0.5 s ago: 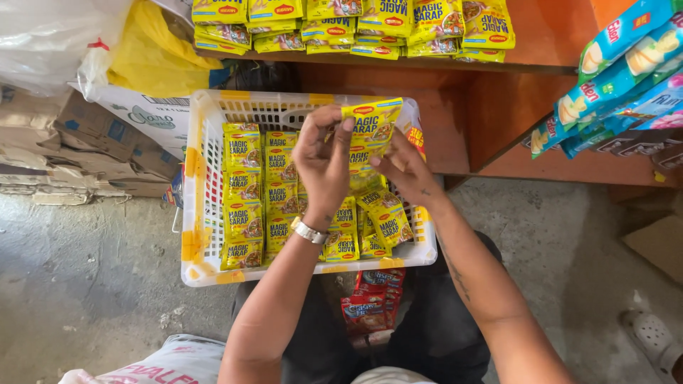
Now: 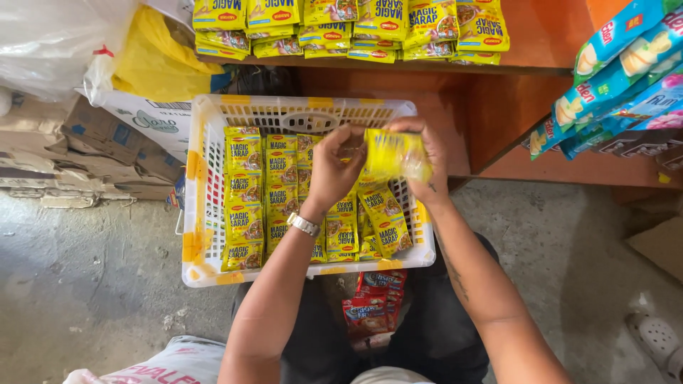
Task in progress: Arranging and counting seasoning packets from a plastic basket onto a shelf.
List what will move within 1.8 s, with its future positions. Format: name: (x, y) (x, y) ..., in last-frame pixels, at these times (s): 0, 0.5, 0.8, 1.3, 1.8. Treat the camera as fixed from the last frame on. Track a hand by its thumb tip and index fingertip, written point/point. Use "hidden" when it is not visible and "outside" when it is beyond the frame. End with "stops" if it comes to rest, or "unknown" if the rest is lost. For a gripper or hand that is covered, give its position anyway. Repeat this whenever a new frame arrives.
strip of yellow Magic Sarap seasoning packets: (395, 156) (392, 157) (408, 168) (401, 167) (412, 170)
left hand: (369, 148)/(370, 135) (362, 142)/(367, 124) (375, 153)/(377, 136) (373, 147)/(380, 123) (379, 165)/(376, 150)
right hand: (400, 149)/(394, 131) (378, 166)/(388, 131) (403, 139)/(402, 121) (400, 140)/(394, 131) (422, 136)/(408, 129)

